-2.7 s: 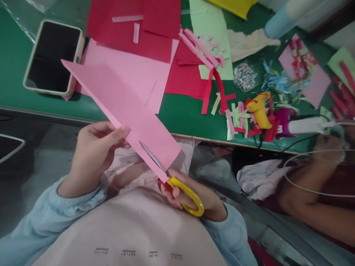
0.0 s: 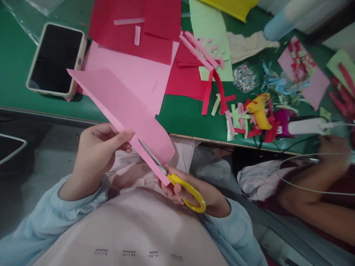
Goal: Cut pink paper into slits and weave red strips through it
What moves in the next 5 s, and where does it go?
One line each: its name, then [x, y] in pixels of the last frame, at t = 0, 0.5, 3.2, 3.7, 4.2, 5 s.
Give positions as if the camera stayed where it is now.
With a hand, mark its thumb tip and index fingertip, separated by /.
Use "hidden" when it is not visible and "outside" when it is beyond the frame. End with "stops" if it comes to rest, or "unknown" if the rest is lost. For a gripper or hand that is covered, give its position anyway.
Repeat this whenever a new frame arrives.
folded pink paper sheet: [126, 117] [125, 115] [130, 124] [131, 124] [130, 124] [127, 126]

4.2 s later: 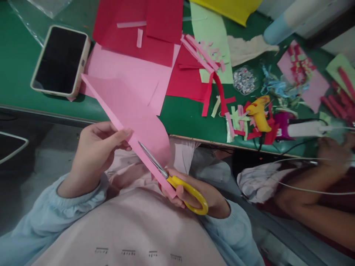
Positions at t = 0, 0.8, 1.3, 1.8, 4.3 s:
folded pink paper sheet: [131, 124] [129, 126] [128, 126] [131, 127] [138, 134]
right hand: [179, 187]/[166, 189] [180, 187]/[164, 189] [179, 188]/[164, 190] [179, 188]/[159, 188] unknown

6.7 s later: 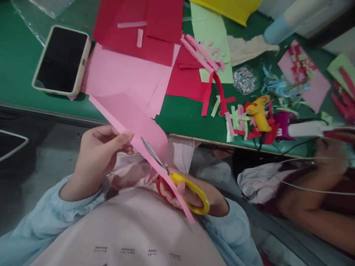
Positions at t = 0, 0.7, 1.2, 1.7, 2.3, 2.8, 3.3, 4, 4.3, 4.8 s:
folded pink paper sheet: [138, 133] [138, 133] [143, 135] [143, 136] [143, 135] [144, 136] [145, 138] stops
left hand: [136, 135]/[128, 140] [137, 133]/[128, 139] [136, 133]/[125, 137] [138, 133]/[125, 138] [137, 132]/[126, 137] [130, 128]/[121, 133] [132, 130]/[122, 136] [132, 131]/[123, 137] [134, 131]/[125, 136] [139, 133]/[131, 137]
right hand: [180, 184]/[166, 192] [172, 186]/[160, 184] [182, 184]/[158, 185] [180, 183]/[163, 185] [176, 184]/[161, 184] [180, 183]/[158, 184] unknown

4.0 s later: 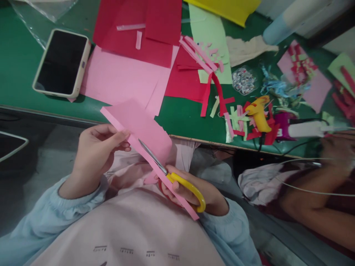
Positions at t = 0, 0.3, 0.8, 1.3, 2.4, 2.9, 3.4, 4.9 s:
left hand: [130, 132]/[121, 138] [133, 132]/[124, 137] [137, 135]/[130, 138] [138, 135]/[130, 138] [133, 131]/[127, 131] [133, 131]/[127, 131] [133, 132]/[127, 132] [131, 131]/[122, 135]
right hand: [171, 185]/[162, 186] [177, 183]/[162, 186] [179, 184]/[162, 186] unknown

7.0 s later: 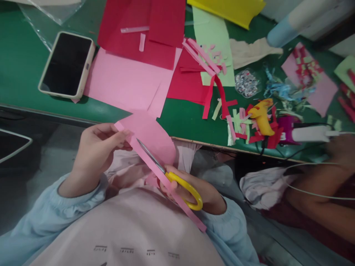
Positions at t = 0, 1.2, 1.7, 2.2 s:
left hand: [134, 132]/[126, 136] [133, 133]/[123, 137] [131, 129]/[128, 138] [140, 141]/[135, 146]

